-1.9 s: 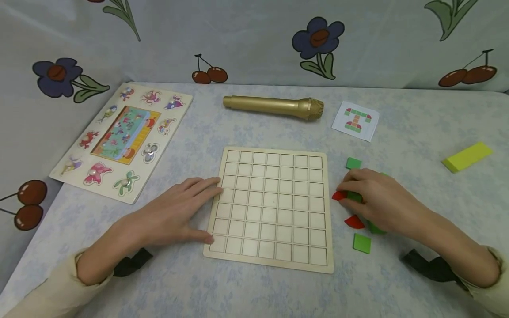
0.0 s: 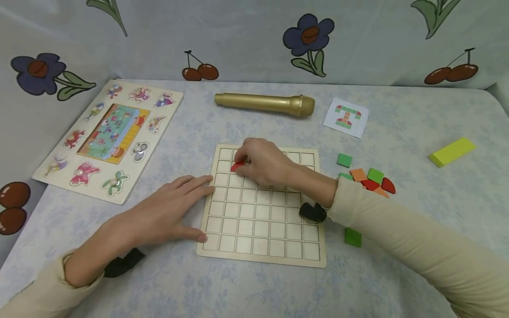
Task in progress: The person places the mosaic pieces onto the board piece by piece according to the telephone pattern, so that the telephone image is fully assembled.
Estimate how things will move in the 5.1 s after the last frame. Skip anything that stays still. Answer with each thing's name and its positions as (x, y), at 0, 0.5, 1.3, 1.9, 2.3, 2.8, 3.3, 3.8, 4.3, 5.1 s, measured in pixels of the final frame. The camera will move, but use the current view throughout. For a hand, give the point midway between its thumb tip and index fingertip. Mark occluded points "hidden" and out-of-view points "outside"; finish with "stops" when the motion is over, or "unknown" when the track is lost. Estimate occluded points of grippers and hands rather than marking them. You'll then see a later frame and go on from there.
light green square tile: (345, 192) (345, 192) (345, 192) (345, 192) (345, 192) (344, 195) (343, 196) (319, 189) (268, 183) (236, 179)
right hand: (239, 169) (245, 169) (262, 163) (332, 178) (350, 194) (349, 201) (347, 201) (320, 193) (270, 185) (238, 176)

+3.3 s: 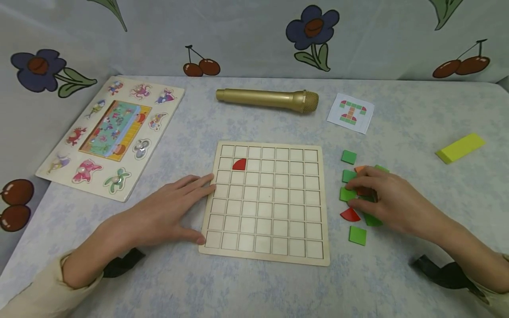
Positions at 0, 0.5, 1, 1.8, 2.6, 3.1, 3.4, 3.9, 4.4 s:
light green square tile: (348, 194) (323, 187) (270, 181) (238, 177) stops
right hand: (351, 199) (324, 192) (272, 183) (240, 174) (243, 178) (243, 177) (244, 177) (246, 180) (284, 186)

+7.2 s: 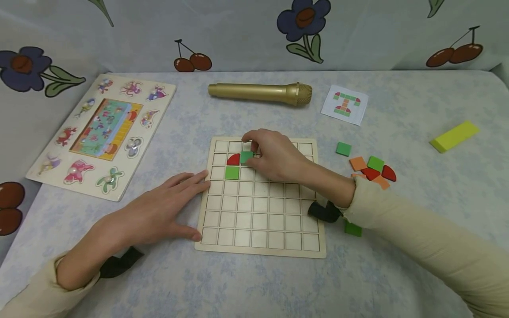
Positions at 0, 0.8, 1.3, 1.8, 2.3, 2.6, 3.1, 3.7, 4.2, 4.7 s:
right hand: (248, 152) (251, 157) (252, 159) (258, 158) (319, 173) (354, 187) (370, 197) stops

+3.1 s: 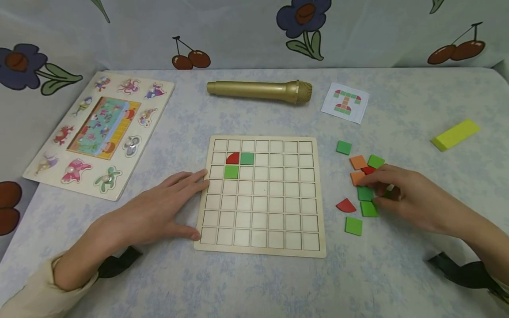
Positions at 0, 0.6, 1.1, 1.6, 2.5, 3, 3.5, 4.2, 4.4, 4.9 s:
emerald green square tile: (365, 193) (365, 192) (365, 192) (364, 193) (331, 175) (273, 163) (261, 158) stops
right hand: (370, 196) (370, 195) (369, 196) (370, 197) (336, 181) (278, 165) (265, 158) (269, 158) (279, 156) (334, 150)

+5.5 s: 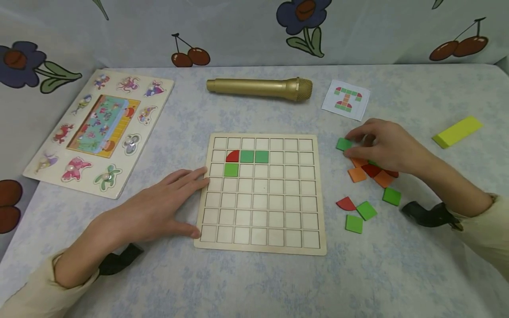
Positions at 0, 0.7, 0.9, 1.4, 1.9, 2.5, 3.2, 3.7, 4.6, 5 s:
emerald green square tile: (344, 144) (339, 146) (327, 148) (287, 154) (276, 156) stops
right hand: (350, 147) (343, 149) (332, 151) (292, 156) (282, 157) (282, 158) (283, 158) (306, 153) (359, 171) (359, 173)

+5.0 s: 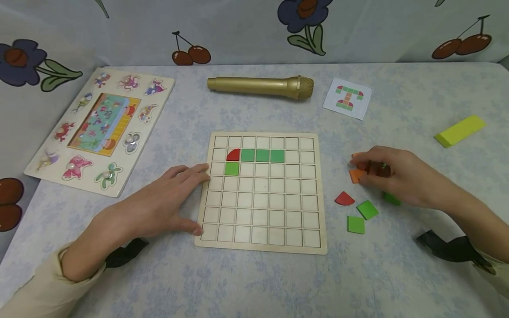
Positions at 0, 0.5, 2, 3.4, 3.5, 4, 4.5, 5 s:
red quarter-circle tile: hidden (371, 168) (370, 171) (290, 156) stops
right hand: (360, 172) (365, 174) (372, 175) (294, 158) (294, 158) (296, 154) (336, 154) (372, 152)

